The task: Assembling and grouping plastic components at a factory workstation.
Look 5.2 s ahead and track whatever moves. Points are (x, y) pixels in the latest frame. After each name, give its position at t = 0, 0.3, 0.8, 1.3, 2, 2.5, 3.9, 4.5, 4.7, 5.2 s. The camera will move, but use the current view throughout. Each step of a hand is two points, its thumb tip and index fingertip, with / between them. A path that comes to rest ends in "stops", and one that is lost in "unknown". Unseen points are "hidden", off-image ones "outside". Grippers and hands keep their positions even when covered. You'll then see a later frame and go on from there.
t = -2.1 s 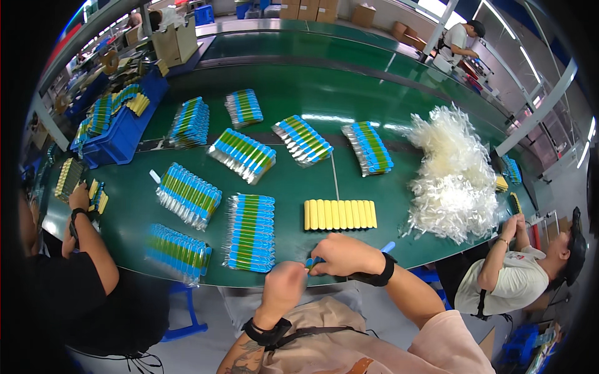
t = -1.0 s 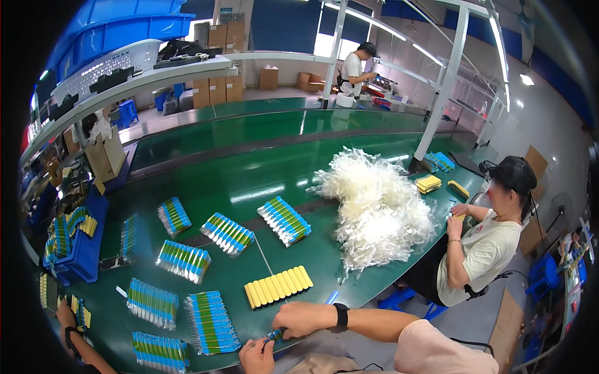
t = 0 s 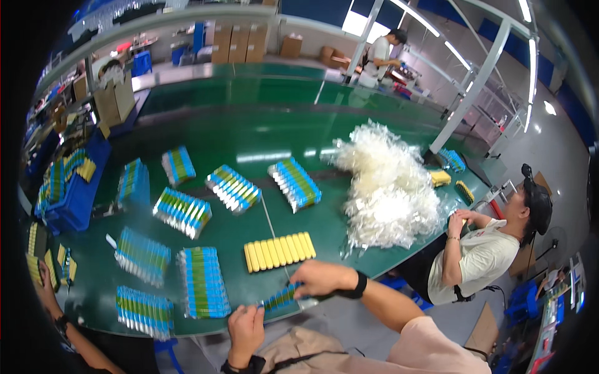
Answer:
strip of yellow-backed blue and green plastic pieces: (282, 298) (283, 298) (283, 303) (283, 301) (292, 319) (293, 324) (275, 253) stops
clear plastic film: hidden hidden hidden hidden (284, 300) (284, 300) (284, 300) (264, 308) (365, 252) (374, 203)
left hand: (261, 310)/(257, 315) (259, 308)/(257, 312) (255, 308)/(255, 303) (262, 315)/(259, 305) (272, 335)/(271, 331) (258, 332)/(256, 328) (247, 286)/(242, 270) (253, 313)/(256, 315) (264, 310)/(264, 312) (263, 316)/(259, 318)
right hand: (297, 298)/(298, 288) (297, 297)/(300, 288) (289, 290)/(303, 289) (292, 291)/(296, 278) (329, 315)/(319, 314) (322, 317)/(316, 307) (306, 265)/(309, 241) (270, 306)/(269, 304) (364, 242)/(366, 250) (370, 204)/(375, 204)

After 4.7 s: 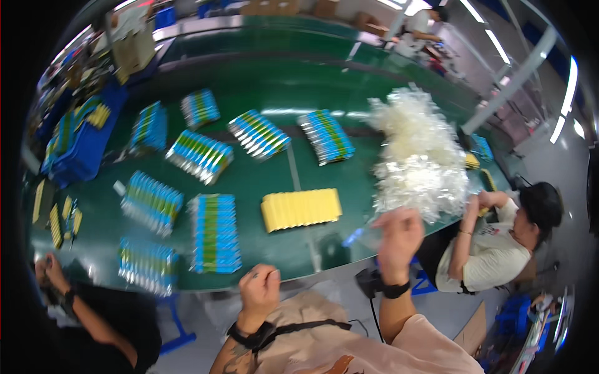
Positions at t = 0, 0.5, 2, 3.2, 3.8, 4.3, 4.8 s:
strip of yellow-backed blue and green plastic pieces: (214, 233) (214, 233) (170, 210) (310, 316) (308, 281) (302, 279) (293, 286)
clear plastic film: (392, 222) (401, 173) hidden hidden hidden hidden hidden
left hand: (275, 272)/(274, 274) (273, 278)/(268, 280) (144, 221)/(150, 217) (285, 330)/(284, 321) (279, 299)/(286, 288) (276, 301)/(271, 287) (259, 288)/(259, 280)
right hand: (393, 210)/(393, 219) (397, 173)/(402, 174) (243, 292)/(229, 270) (344, 301)/(337, 303) (339, 275)/(331, 273) (348, 244)/(347, 233) (290, 276)/(290, 271)

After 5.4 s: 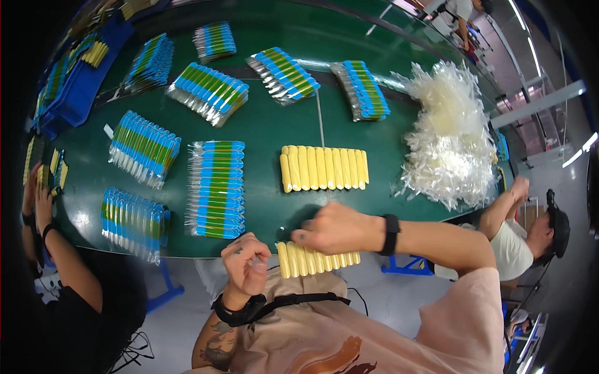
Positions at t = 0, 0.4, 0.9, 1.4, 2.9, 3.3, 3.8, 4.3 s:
strip of yellow-backed blue and green plastic pieces: (316, 258) (319, 254) (321, 252) (296, 235) (300, 234) (302, 236) (307, 235) (311, 237)
left hand: (267, 261)/(266, 254) (262, 255)/(259, 254) (286, 267)/(288, 248) (280, 238)/(278, 235) stops
right hand: (308, 242)/(308, 236) (343, 235)/(344, 231) (363, 224)/(367, 211) (293, 239)/(290, 232) (301, 241)/(307, 229) (303, 245)/(312, 232) (316, 241)/(327, 230) (323, 233)/(339, 225)

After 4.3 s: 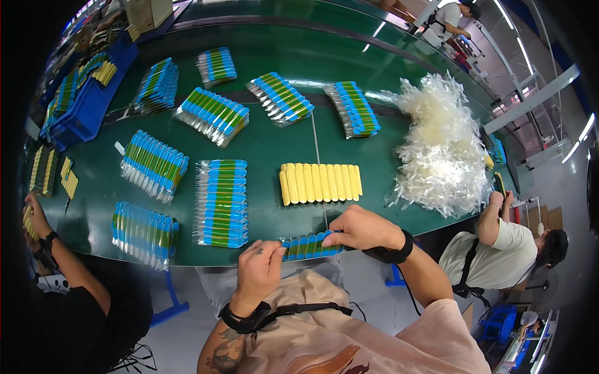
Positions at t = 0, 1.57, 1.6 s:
strip of yellow-backed blue and green plastic pieces: (312, 247) (317, 259) (318, 266)
left hand: (281, 248)/(279, 249) (285, 280)/(289, 274) (285, 285)/(290, 279)
right hand: (323, 243)/(338, 235) (362, 261)/(356, 257) (364, 267)/(358, 265)

